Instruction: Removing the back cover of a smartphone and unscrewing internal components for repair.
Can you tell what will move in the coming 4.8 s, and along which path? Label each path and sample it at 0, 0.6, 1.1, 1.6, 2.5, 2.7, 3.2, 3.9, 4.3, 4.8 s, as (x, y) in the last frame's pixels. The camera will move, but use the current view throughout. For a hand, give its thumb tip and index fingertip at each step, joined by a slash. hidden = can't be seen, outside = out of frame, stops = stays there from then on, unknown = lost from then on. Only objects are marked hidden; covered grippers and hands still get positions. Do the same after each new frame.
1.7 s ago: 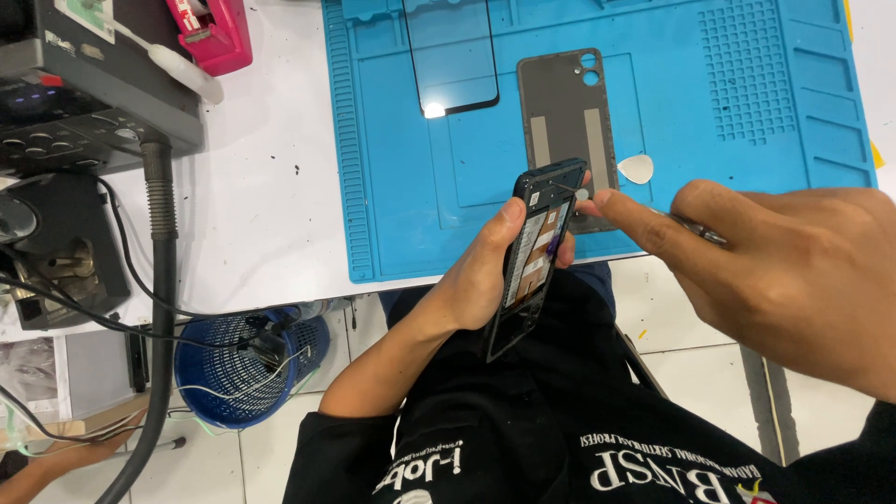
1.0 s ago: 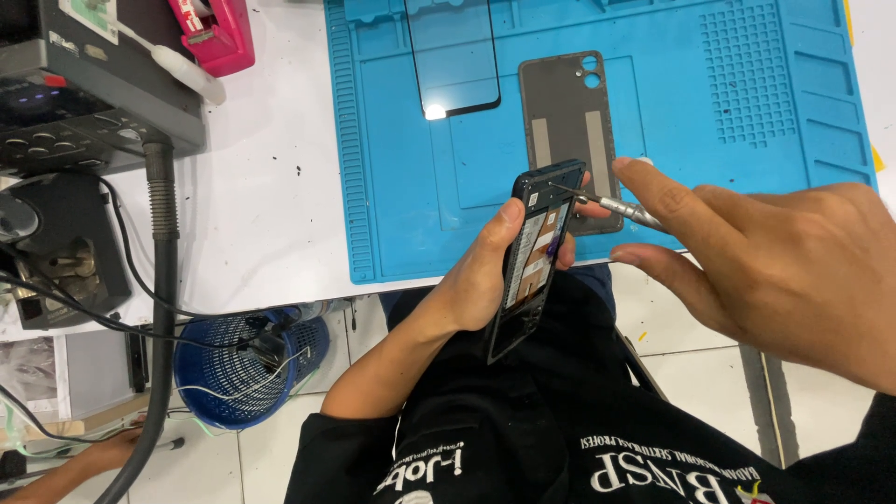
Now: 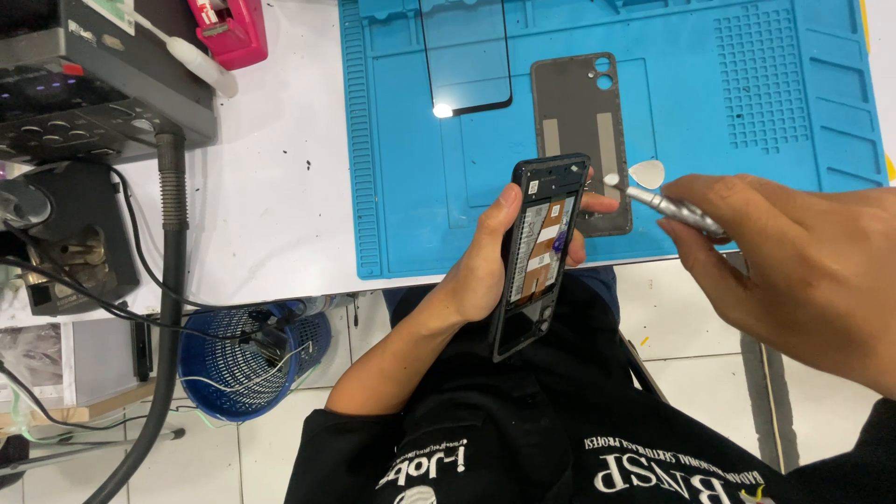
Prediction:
silver precision screwdriver: (666, 207) (654, 227) (647, 219) (649, 232) (640, 226) (643, 222) (644, 223) (670, 219) (631, 231) (628, 237)
left hand: (513, 180)/(604, 195) (515, 180)/(599, 176) (516, 181)/(600, 175) (527, 197)/(601, 185) (519, 193)/(604, 190) (518, 195)/(599, 180) (518, 191)/(596, 179) (512, 180)/(595, 176) (512, 181)/(599, 175) (525, 194)/(610, 197)
right hand: (673, 223)/(681, 192) (661, 246)/(654, 211) (660, 237)/(635, 197) (715, 233)/(605, 204) (642, 252)/(617, 190) (646, 245)/(676, 215) (643, 248)/(651, 192) (665, 233)/(667, 205) (650, 257)/(636, 213) (642, 268)/(613, 204)

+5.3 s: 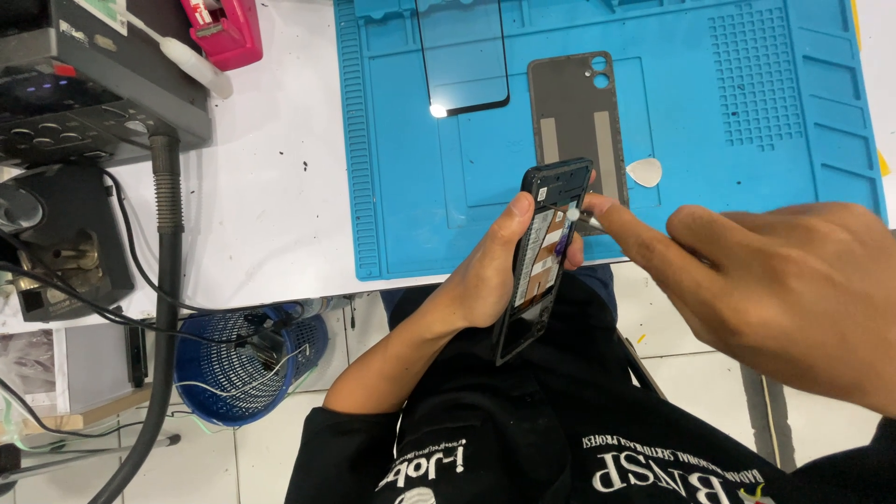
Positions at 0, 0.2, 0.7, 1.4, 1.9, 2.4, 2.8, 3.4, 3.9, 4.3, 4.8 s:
silver precision screwdriver: (630, 237) (627, 233) (624, 232) (624, 228) (678, 199) (646, 215) (625, 207) (635, 222) (633, 215) (631, 205) (629, 206)
left hand: (521, 191)/(606, 200) (515, 187)/(593, 179) (515, 185)/(582, 230) (514, 188)/(592, 177) (505, 180)/(598, 190) (515, 184)/(598, 182) (513, 186)/(596, 191) (531, 204)/(578, 267) (531, 196)/(605, 226) (524, 187)/(605, 207) (522, 188)/(605, 210)
right hand: (685, 244)/(597, 206) (623, 261)/(620, 206) (618, 259)/(611, 195) (617, 272)/(613, 184) (674, 211)/(689, 194) (670, 247)/(654, 197) (648, 237)/(627, 187) (667, 268)/(607, 193) (660, 247)/(649, 191) (653, 227)/(662, 197) (635, 235)/(641, 173)

